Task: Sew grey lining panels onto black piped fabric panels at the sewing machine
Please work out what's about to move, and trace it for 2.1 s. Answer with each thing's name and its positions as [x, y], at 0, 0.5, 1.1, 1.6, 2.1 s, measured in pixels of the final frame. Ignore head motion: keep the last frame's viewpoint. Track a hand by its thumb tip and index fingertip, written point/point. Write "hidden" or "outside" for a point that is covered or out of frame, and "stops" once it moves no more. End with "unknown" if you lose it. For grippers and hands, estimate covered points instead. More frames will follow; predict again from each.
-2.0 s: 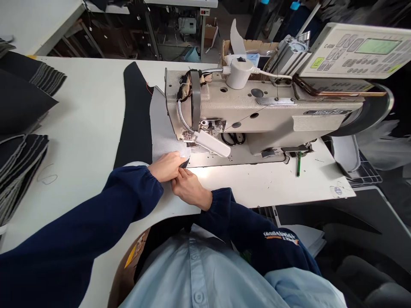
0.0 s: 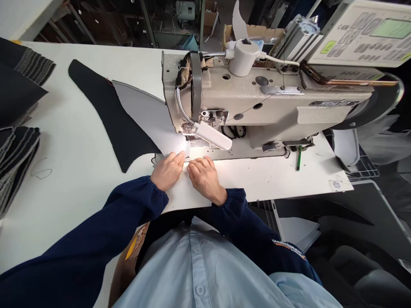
black panel with stitched grey lining: [127, 118] [127, 117] [124, 115] [123, 107] [122, 108]
left hand: [176, 165]/[185, 158] [178, 164]/[185, 157] [181, 159]/[187, 150] [182, 151]/[186, 142] [183, 150]/[184, 139]
right hand: [189, 169]/[188, 166] [188, 167]/[184, 164] [189, 160]/[185, 157] [190, 158]/[186, 153] [189, 158]/[186, 154]

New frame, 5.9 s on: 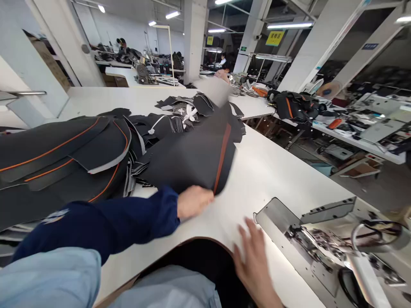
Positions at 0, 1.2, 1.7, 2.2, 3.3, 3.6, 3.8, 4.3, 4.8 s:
black panel with orange piping: [196, 154] [216, 208] [220, 213] [254, 197] [246, 202] [247, 202] [248, 202] [252, 202] [253, 201]
grey lining panel: hidden hidden [195, 144] [217, 227] [231, 240] [232, 241] [235, 244] [238, 247] [237, 247]
left hand: [212, 201]/[209, 206] [193, 149]/[187, 141] [196, 135]/[192, 128] [243, 213]/[253, 203] [274, 236]/[282, 233] [275, 238]/[282, 234] [278, 239]/[284, 235] [284, 240]/[290, 235] [279, 246]/[289, 235]
right hand: [226, 237]/[225, 221] [217, 249]/[216, 219] [223, 254]/[222, 225] [225, 250]/[223, 239] [231, 256]/[230, 248] [232, 257]/[230, 249] [235, 258]/[233, 249] [243, 262]/[241, 254] [240, 255]/[238, 241]

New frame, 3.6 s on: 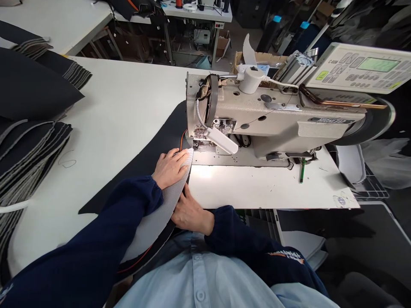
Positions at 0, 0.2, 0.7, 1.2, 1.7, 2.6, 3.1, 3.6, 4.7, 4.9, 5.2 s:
black panel with orange piping: [145, 165] [146, 164] [150, 159] [150, 158] [148, 162] [154, 146] [155, 140] [157, 133] [153, 122] [152, 122] [150, 120]
grey lining panel: [161, 208] [164, 207] [168, 205] [168, 206] [169, 170] [177, 160] [177, 154] [177, 148] [175, 136] [176, 133] [176, 131]
left hand: [186, 165]/[191, 155] [189, 164]/[193, 154] [193, 159]/[195, 149] [193, 167]/[195, 150] [179, 184]/[189, 173] [190, 173]/[193, 168] [187, 173]/[191, 168] [187, 168]/[192, 165] [190, 162]/[193, 163] [185, 165]/[190, 164] [188, 164]/[190, 167]
right hand: [171, 215]/[168, 210] [173, 213]/[170, 208] [180, 207]/[178, 202] [175, 206]/[169, 199] [169, 227]/[167, 211] [187, 198]/[185, 190] [182, 199]/[179, 189] [181, 196]/[178, 189] [177, 186]/[177, 181] [178, 184]/[179, 181] [181, 181]/[181, 174]

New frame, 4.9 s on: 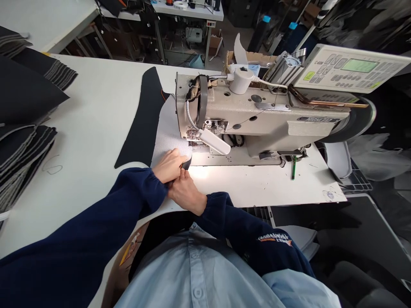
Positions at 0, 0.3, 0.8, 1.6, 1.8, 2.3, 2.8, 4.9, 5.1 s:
black panel with orange piping: [143, 124] [141, 122] [137, 122] [129, 124] [129, 123] [123, 126] [123, 126] [123, 116] [122, 116]
grey lining panel: [168, 134] [169, 132] [165, 127] [162, 124] [162, 124] [158, 124] [157, 125] [158, 115] [157, 113]
left hand: [179, 166]/[184, 166] [182, 166]/[184, 169] [183, 158]/[187, 161] [182, 163]/[184, 164] [177, 167]/[182, 165] [180, 163]/[183, 161] [183, 167]/[184, 171] [182, 162]/[188, 156] [184, 157]/[188, 151]
right hand: [173, 186]/[174, 183] [175, 183]/[175, 176] [176, 178]/[174, 174] [181, 174]/[179, 166] [181, 174]/[178, 165] [185, 171]/[182, 164] [196, 168]/[193, 167] [164, 191]/[175, 177] [181, 192]/[181, 181]

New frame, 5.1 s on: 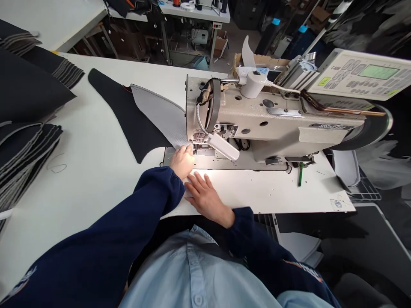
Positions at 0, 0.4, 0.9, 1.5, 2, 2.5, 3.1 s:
black panel with orange piping: [128, 116] [124, 116] [125, 121] [123, 121] [119, 119] [115, 161] [116, 165]
grey lining panel: [163, 115] [161, 113] [161, 120] [161, 121] [158, 119] [160, 166] [160, 169]
left hand: [189, 159]/[192, 153] [190, 155]/[193, 150] [194, 157]/[197, 157] [194, 158]/[197, 160] [188, 155]/[192, 153] [174, 221]/[176, 204] [166, 217]/[165, 225]
right hand: [185, 196]/[185, 184] [197, 194]/[193, 183] [200, 195]/[193, 184] [201, 195]/[194, 184] [200, 195]/[193, 185] [194, 181]/[189, 184] [190, 175]/[185, 173]

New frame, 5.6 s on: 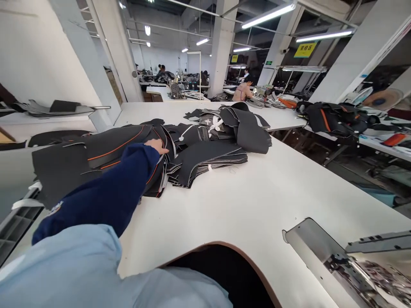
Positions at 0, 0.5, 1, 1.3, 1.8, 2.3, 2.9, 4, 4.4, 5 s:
black panel with orange piping: [145, 145] [185, 106] [250, 203] [250, 208] [252, 216] [250, 216] [268, 209] [271, 209] [276, 211] [283, 216]
grey lining panel: hidden hidden [211, 146] [214, 149] [219, 150] [242, 167] [255, 249] [263, 249] [269, 253] [276, 259]
left hand: [173, 145]/[161, 146] [204, 121]/[207, 124] [233, 161]/[230, 157] [217, 154]/[214, 149] [220, 156]/[217, 149] [252, 161]/[257, 158] [298, 255]/[310, 257] [297, 247]/[312, 254] [305, 253]/[320, 260] [325, 278]/[332, 266]
right hand: [284, 277]/[297, 267] [270, 245]/[272, 226] [239, 234]/[243, 209] [243, 245]/[235, 218] [251, 260]/[245, 230] [247, 258]/[247, 231] [247, 262]/[250, 261] [255, 261]/[250, 259] [262, 266]/[259, 263] [272, 276]/[267, 269]

